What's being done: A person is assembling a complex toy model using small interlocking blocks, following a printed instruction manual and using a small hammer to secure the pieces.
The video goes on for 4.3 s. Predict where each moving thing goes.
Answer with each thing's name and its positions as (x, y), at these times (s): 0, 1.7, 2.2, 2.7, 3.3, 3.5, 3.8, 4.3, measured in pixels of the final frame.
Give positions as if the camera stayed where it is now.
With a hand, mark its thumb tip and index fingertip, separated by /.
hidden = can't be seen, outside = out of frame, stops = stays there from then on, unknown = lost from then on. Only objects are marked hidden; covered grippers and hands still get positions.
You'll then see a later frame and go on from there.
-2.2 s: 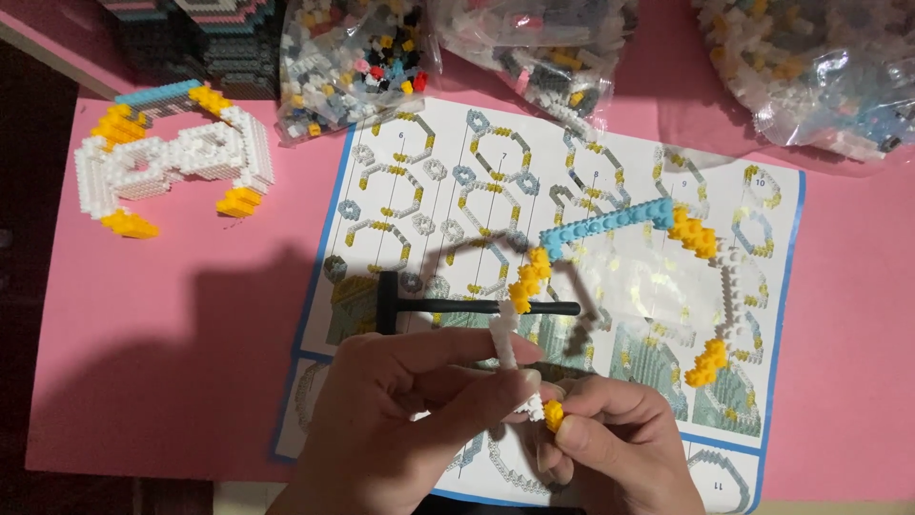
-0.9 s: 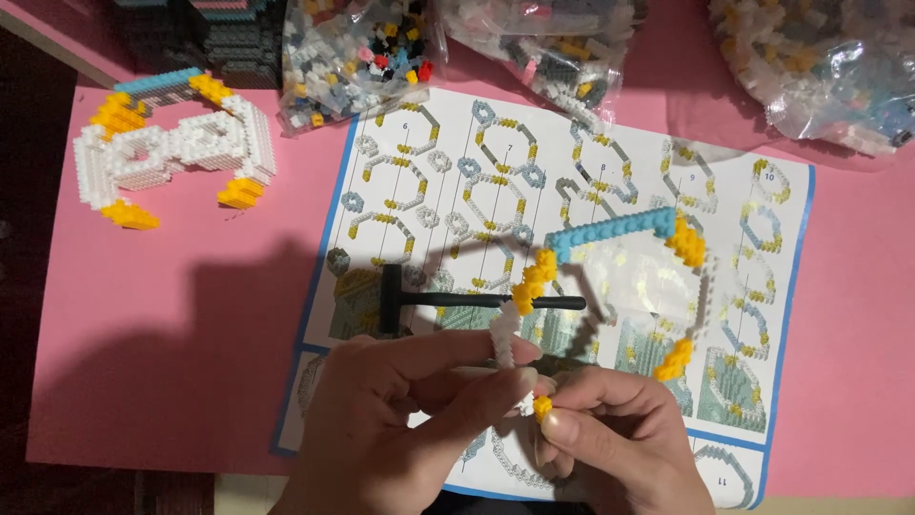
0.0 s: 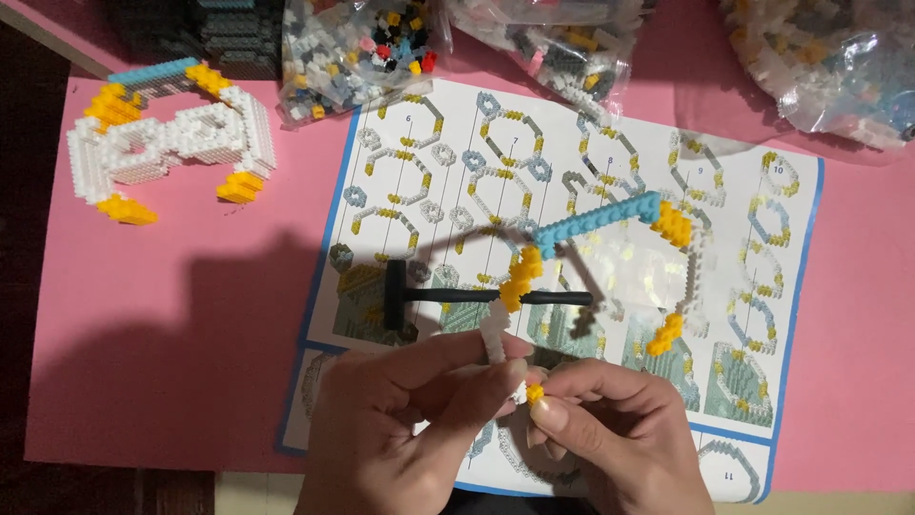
open ring of blue, yellow and white blocks: (596, 219) hidden hidden (370, 136) (380, 130) (385, 127) (491, 104) (513, 129)
small yellow block: (535, 392) hidden hidden (429, 280) (458, 286) (473, 290) (542, 304) (537, 321)
small yellow block: hidden hidden hidden hidden outside outside (688, 398) (626, 387)
right hand: (539, 403)/(532, 409) (708, 325)/(692, 326) outside outside outside outside (756, 375)/(773, 382) (610, 393)/(618, 388)

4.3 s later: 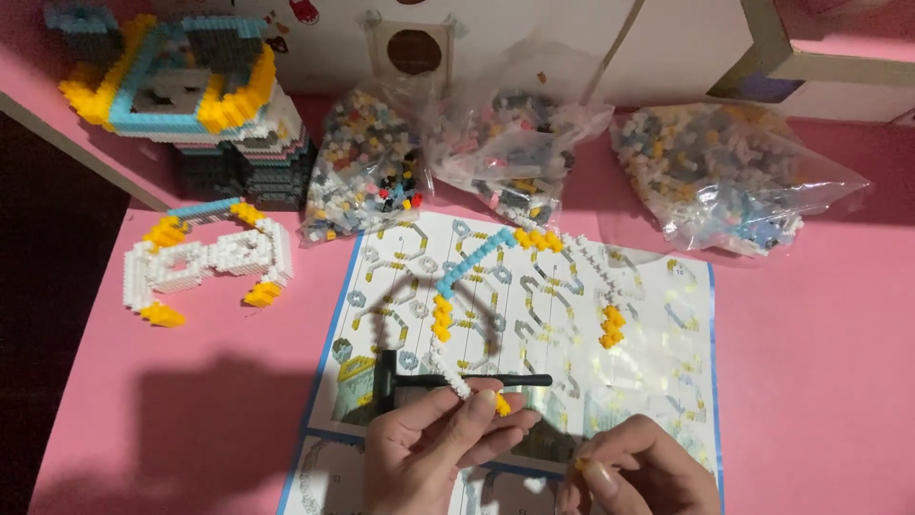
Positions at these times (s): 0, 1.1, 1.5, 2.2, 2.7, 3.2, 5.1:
open ring of blue, yellow and white blocks: (475, 259) (484, 276) (490, 283) (488, 281) (489, 285) (482, 286) hidden
small yellow block: (500, 406) (500, 429) (503, 437) (502, 436) (495, 438) (489, 439) hidden
small yellow block: (582, 465) (525, 444) (523, 443) (516, 436) (508, 437) (503, 439) hidden
left hand: (482, 377)/(493, 366) (491, 416)/(504, 419) (490, 425)/(478, 464) (490, 426)/(497, 426) (485, 428)/(492, 420) (481, 429)/(483, 441) unknown
right hand: (569, 472)/(575, 466) (532, 446)/(519, 451) (527, 434)/(518, 480) (525, 431)/(512, 477) (518, 438)/(512, 478) (511, 442)/(505, 469) (771, 216)/(771, 207)

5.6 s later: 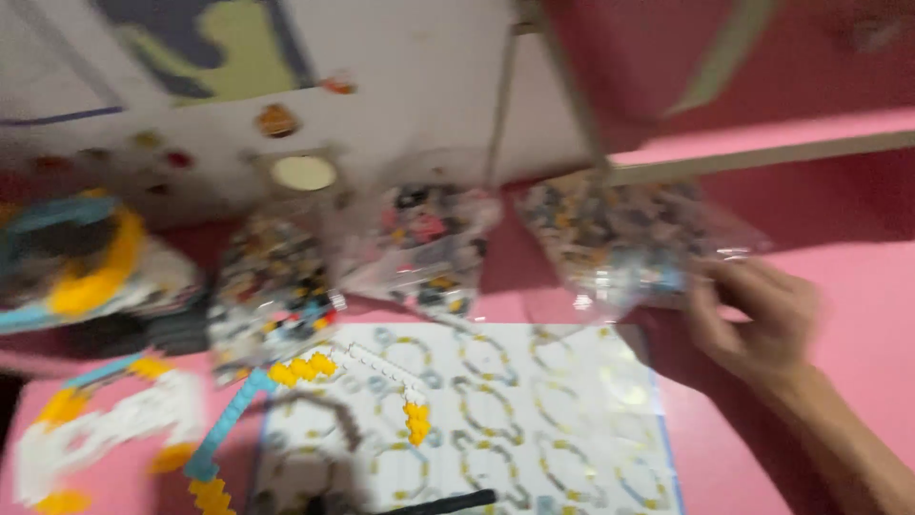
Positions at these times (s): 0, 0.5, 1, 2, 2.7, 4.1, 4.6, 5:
open ring of blue, yellow and white blocks: hidden (93, 451) outside (50, 470) (107, 438) (130, 438) (212, 410) (332, 381)
right hand: (699, 273)/(692, 282) (350, 327)/(347, 320) (319, 335)/(314, 333) (306, 351)/(288, 348) (326, 311)/(316, 309) (304, 314)/(305, 310) (427, 384)/(429, 386) (574, 507)/(557, 501)

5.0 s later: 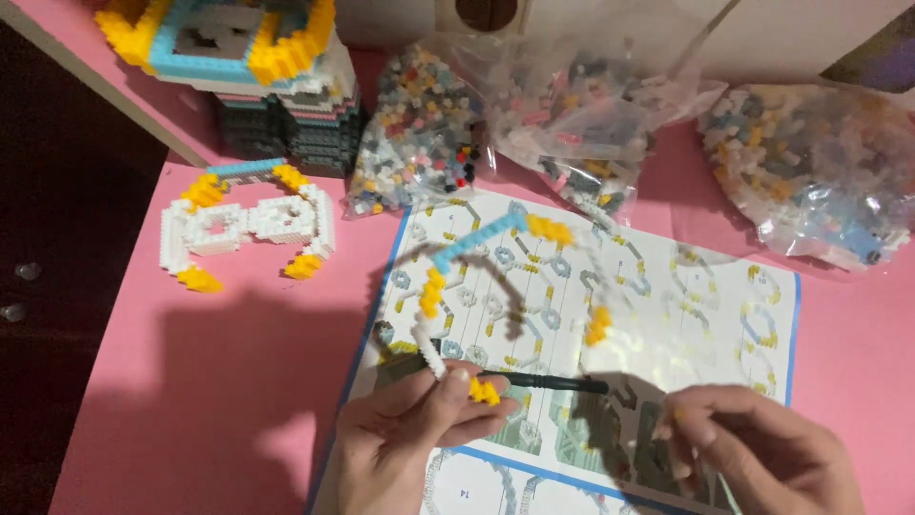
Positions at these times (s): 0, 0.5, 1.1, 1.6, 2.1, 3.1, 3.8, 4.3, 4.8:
open ring of blue, yellow and white blocks: (479, 237) (554, 265) (562, 270) (568, 277) (582, 287) (566, 288) (550, 279) stops
small yellow block: (476, 389) (513, 410) (517, 414) (520, 423) (520, 437) (509, 437) stops
small yellow block: (490, 395) (526, 417) (530, 421) (531, 429) (532, 443) (520, 446) stops
small yellow block: (679, 415) (651, 466) (593, 499) (579, 463) (564, 468) (534, 446) (541, 449) (532, 433) (531, 431)
left hand: (453, 375)/(476, 383) (502, 389)/(506, 402) (509, 392)/(516, 408) (512, 399)/(524, 409) (505, 419)/(515, 418) (491, 420)/(505, 407) (479, 431)/(480, 409) (484, 434)/(482, 406) (487, 428)/(489, 412)
right hand: (684, 421)/(663, 412) (641, 478)/(637, 448) (589, 513)/(583, 485) (572, 480)/(571, 458) (564, 483)/(562, 456) (532, 457)/(537, 436) (548, 460)/(540, 447) (537, 448)/(534, 425) (532, 443)/(534, 430)

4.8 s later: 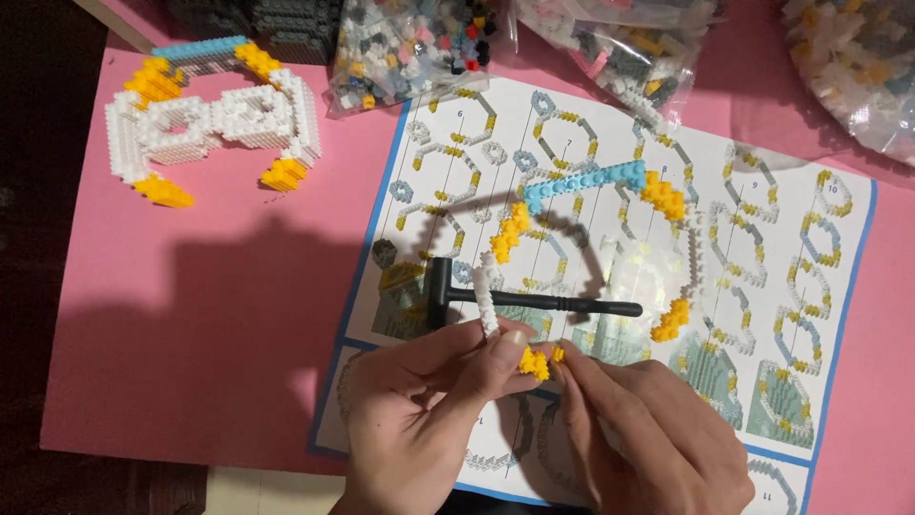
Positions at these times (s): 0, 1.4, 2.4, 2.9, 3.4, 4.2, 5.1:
open ring of blue, yellow and white blocks: (585, 180) (610, 204) (612, 206) (608, 209) (602, 211) (499, 139) (570, 196)
small black hammer: (523, 300) (523, 300) (523, 300) (523, 300) (523, 300) (547, 317) (783, 381)
small yellow block: (528, 360) (530, 379) (531, 378) (531, 378) (530, 380) (469, 305) (501, 310)
small yellow block: (540, 368) (542, 386) (542, 384) (542, 383) (541, 386) (481, 312) (511, 318)
small yellow block: (558, 355) (557, 393) (555, 392) (554, 392) (550, 391) (491, 314) (520, 323)
left hand: (507, 352)/(509, 335) (523, 361)/(533, 344) (527, 362)/(531, 334) (522, 366)/(527, 336) (519, 367)/(528, 342) (454, 288)/(468, 315) (485, 305)/(456, 349)
right hand: (559, 368)/(562, 354) (569, 391)/(555, 399) (567, 389)/(558, 396) (566, 388)/(554, 393) (563, 388)/(554, 394) (597, 378)/(628, 310) (846, 448)/(854, 451)

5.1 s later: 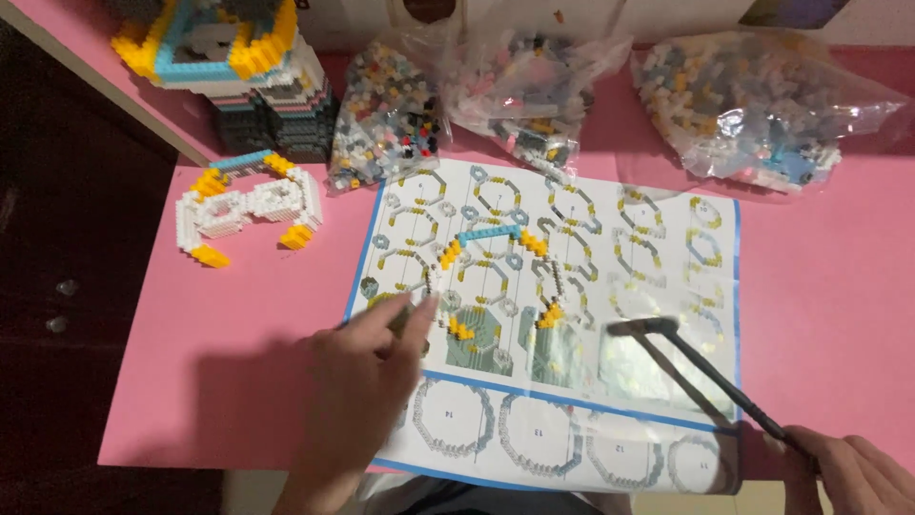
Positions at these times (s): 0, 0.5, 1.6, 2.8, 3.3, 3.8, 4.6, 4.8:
small black hammer: (715, 378) (659, 358) (694, 378) (618, 271) (625, 282) (630, 296) (659, 307) (658, 313)
left hand: (429, 310)/(413, 349) (498, 375)/(455, 263) (474, 330)/(443, 255) (477, 330)/(429, 249) stops
right hand: (779, 431)/(787, 434) (719, 427)/(721, 412) (749, 429)/(729, 430) (671, 317)/(685, 311) (686, 330)/(688, 323) (689, 344)/(699, 337) (708, 358)/(709, 352) (709, 361)/(716, 361)

